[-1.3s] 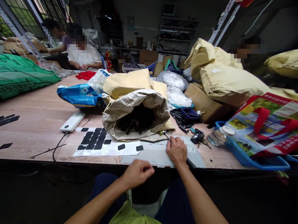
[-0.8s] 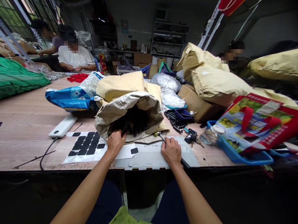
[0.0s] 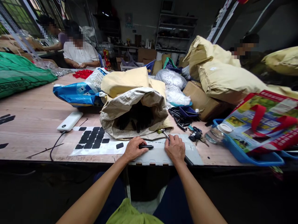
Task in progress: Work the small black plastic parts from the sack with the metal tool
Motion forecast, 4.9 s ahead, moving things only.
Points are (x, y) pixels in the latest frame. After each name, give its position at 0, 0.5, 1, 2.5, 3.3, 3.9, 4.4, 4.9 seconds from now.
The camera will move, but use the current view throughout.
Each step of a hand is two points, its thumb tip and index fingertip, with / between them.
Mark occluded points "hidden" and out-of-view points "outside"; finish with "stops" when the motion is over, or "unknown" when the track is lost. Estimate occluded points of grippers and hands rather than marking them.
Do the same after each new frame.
small metal hammer with yellow tip and black handle: (169, 139) (170, 139) (154, 153) (169, 138) stops
small black plastic part: hidden hidden hidden hidden hidden hidden (141, 137) (145, 145)
left hand: (147, 149)/(146, 145) (146, 148)/(146, 145) (147, 148)/(146, 146) (144, 141)/(142, 149) (148, 182)/(146, 185) (132, 130)/(139, 128) (142, 140)/(143, 137) (147, 148)/(146, 144)
right hand: (168, 140)/(169, 137) (170, 139)/(169, 137) (156, 155)/(152, 146) (169, 139)/(169, 135) stops

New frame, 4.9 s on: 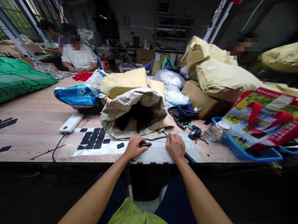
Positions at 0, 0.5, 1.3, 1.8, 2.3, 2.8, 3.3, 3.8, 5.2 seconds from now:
small metal hammer with yellow tip and black handle: (169, 138) (157, 150) (161, 147) (169, 137) (169, 137) (169, 137) (170, 138) (174, 141) (174, 141)
small black plastic part: (145, 144) (145, 144) (146, 144) (146, 145) (147, 142) (147, 142) (147, 143) (148, 144) (155, 179)
left hand: (148, 147)/(146, 143) (147, 147)/(146, 143) (147, 147)/(146, 143) (147, 147)/(146, 144) (147, 143)/(147, 143) (146, 140)/(146, 144) (146, 141)/(146, 144) (146, 142)/(147, 144) (154, 179)/(154, 177)
right hand: (169, 138)/(169, 135) (159, 150)/(155, 143) (163, 147)/(160, 139) (170, 137)/(169, 133) (169, 137)/(169, 133) (168, 137)/(169, 134) (169, 137)/(169, 133) (151, 147)/(150, 142) (158, 144)/(153, 139)

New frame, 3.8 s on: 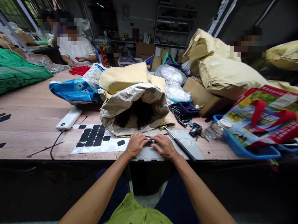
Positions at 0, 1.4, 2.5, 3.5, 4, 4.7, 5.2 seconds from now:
small metal hammer with yellow tip and black handle: (175, 139) (175, 139) (175, 139) (173, 137) (159, 146) (164, 143) (173, 135)
small black plastic part: (149, 141) (157, 177) hidden hidden hidden hidden hidden
left hand: (147, 140)/(148, 141) (155, 176)/(156, 175) (140, 125)/(137, 125) (147, 143)/(146, 141) stops
right hand: (152, 145)/(151, 139) (159, 141)/(154, 137) (157, 138)/(154, 137) (173, 136)/(173, 134) (162, 148)/(158, 141) (165, 145)/(162, 138) (173, 136)/(173, 131)

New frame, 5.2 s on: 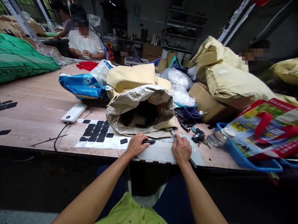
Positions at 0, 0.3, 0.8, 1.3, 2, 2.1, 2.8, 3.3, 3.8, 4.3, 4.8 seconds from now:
small metal hammer with yellow tip and black handle: (176, 139) (176, 140) (176, 140) (177, 140) (176, 139) (177, 139) (176, 140) (166, 149) (156, 151) (167, 147) (172, 141)
small black plastic part: (149, 141) (150, 140) (149, 140) (156, 186) hidden hidden hidden hidden hidden hidden hidden
left hand: (148, 143)/(148, 141) (148, 141)/(149, 141) (148, 140)/(148, 141) (155, 187)/(155, 186) (155, 156)/(157, 157) (149, 135)/(151, 133) (148, 144)/(148, 141) stops
right hand: (176, 140)/(176, 135) (176, 140)/(176, 135) (176, 140)/(176, 135) (176, 140)/(176, 135) (176, 140)/(176, 135) (176, 140)/(176, 135) (175, 139)/(176, 135) (167, 150)/(165, 143) (158, 152)/(155, 145) (168, 148)/(166, 141) (173, 142)/(172, 136)

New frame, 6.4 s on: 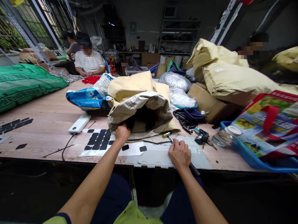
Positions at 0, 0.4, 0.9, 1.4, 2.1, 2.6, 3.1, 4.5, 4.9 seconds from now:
small black plastic part: hidden (146, 143) (148, 147) (147, 149) (147, 146) stops
left hand: (127, 129)/(126, 126) (146, 146)/(145, 141) (150, 151)/(153, 144) (149, 151)/(150, 148) (149, 148)/(150, 145) (149, 147)/(150, 144) (149, 149)/(149, 146) (148, 148)/(149, 146) (149, 146)/(149, 145)

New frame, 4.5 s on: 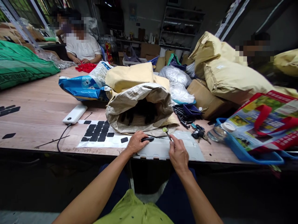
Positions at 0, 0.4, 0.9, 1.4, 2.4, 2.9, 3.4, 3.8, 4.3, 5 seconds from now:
small black plastic part: (148, 139) (148, 138) (150, 138) (149, 139) (152, 140) (158, 180) hidden hidden hidden hidden
small black plastic part: hidden hidden hidden hidden hidden hidden hidden hidden (146, 134) (149, 140)
left hand: (148, 140)/(149, 138) (148, 139)/(149, 137) (148, 138)/(149, 137) (147, 139)/(149, 138) (148, 137)/(149, 139) (156, 179)/(159, 178) (151, 178)/(151, 175) (135, 122)/(132, 123) (145, 135)/(144, 133) (150, 142)/(149, 138)
right hand: (173, 142)/(170, 134) (174, 137)/(173, 131) (153, 143)/(154, 137) (150, 141)/(153, 143) (156, 145)/(153, 140) (161, 141)/(157, 137) (160, 141)/(157, 137) (160, 141)/(157, 138) (161, 141)/(157, 137) (175, 139)/(175, 137)

